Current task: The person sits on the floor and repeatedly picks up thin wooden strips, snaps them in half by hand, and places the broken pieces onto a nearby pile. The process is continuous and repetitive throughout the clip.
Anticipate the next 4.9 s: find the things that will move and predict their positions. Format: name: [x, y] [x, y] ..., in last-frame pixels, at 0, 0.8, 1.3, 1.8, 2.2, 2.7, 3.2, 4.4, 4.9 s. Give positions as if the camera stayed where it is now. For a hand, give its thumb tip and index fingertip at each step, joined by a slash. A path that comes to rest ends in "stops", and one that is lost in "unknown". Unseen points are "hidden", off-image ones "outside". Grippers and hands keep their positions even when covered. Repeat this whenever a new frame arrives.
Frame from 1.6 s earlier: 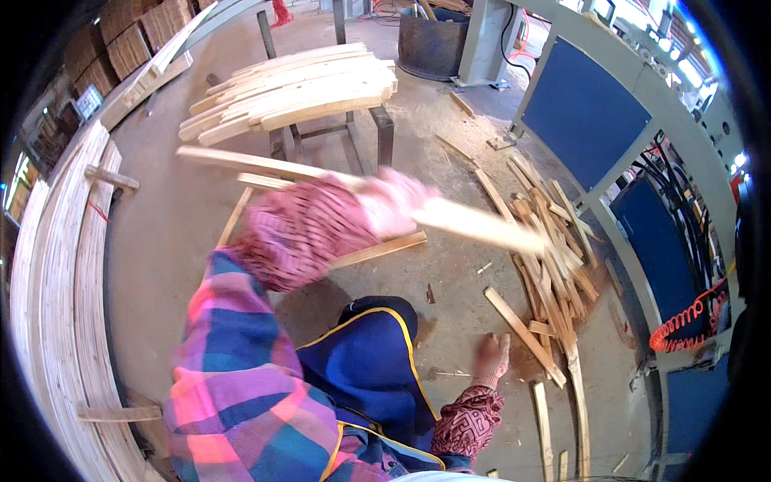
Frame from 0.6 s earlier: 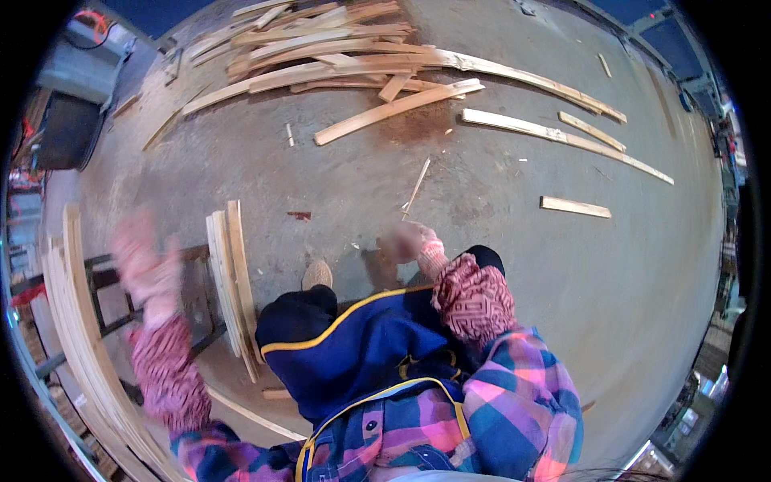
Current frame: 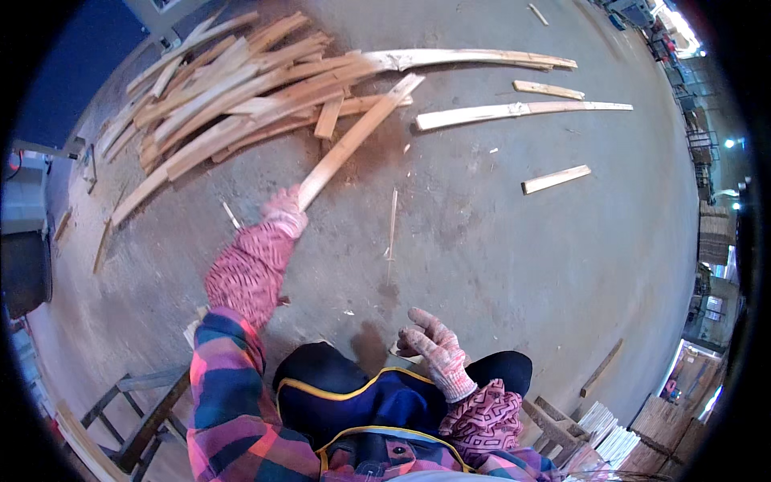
short flat wooden strip: [359, 134] [238, 65] [257, 60] stops
wide pale wooden strip: hidden hidden [268, 118] [326, 84] [368, 149] [386, 175] [389, 195] [407, 233] [319, 86]
broken wooden strip with brown streaks: hidden hidden hidden hidden [516, 75] [549, 104] stops
left hand: [302, 216]/[294, 189] [190, 150]/[174, 115] [272, 257]/[254, 243] [320, 152]/[310, 142] [274, 104]/[269, 90] [272, 216]/[272, 175] [302, 208]/[292, 200] [369, 226]/[363, 221] [325, 159]/[316, 144]
right hand: [414, 332]/[415, 312] [533, 266]/[537, 255] [397, 94]/[393, 71] [381, 83]/[378, 77] [446, 149]/[432, 145] [529, 171]/[526, 158] [500, 204]/[503, 182] [503, 199]/[500, 204] [386, 172]/[385, 147]

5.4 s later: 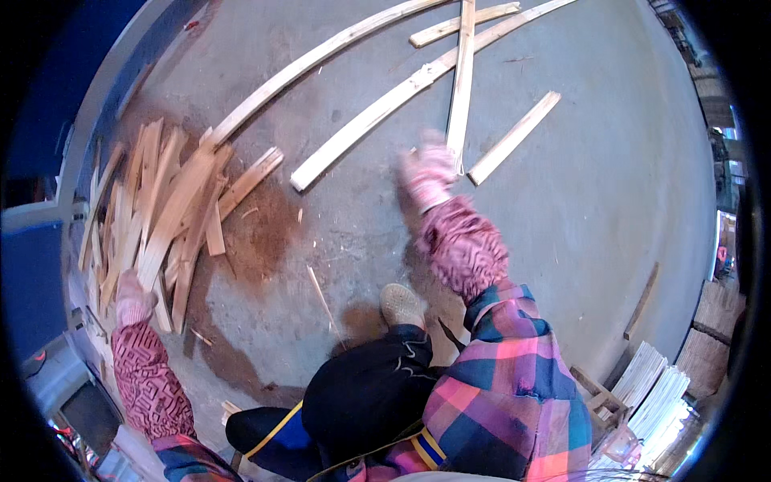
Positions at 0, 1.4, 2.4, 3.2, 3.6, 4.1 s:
wide pale wooden strip: [172, 219] [351, 272] [308, 196] [224, 186] [319, 188] [277, 216]
broken wooden strip with brown streaks: [463, 78] [422, 153] [400, 186] [244, 205] [335, 179] [285, 195]
long knotted wooden strip: [428, 75] [428, 75] [428, 75] [428, 75] [398, 125] [375, 175]
left hand: [149, 293]/[140, 275] [315, 341]/[309, 323] [279, 284]/[265, 262] [244, 301]/[231, 291] [288, 284]/[274, 261] [265, 336]/[256, 319]
right hand: [403, 153]/[428, 135] [389, 175]/[425, 173] [349, 272]/[346, 270] [337, 129]/[387, 123] [308, 231]/[317, 230] [367, 159]/[375, 167]

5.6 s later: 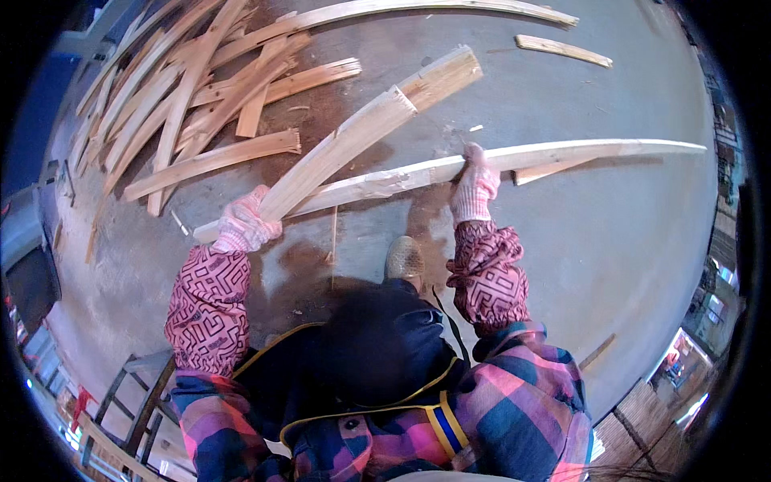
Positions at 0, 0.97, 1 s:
wide pale wooden strip: [349, 142] [315, 127] [304, 130]
long knotted wooden strip: [440, 170] [415, 154] [415, 154]
left hand: [278, 225]/[269, 202] [261, 229]/[246, 208] [252, 234]/[238, 213]

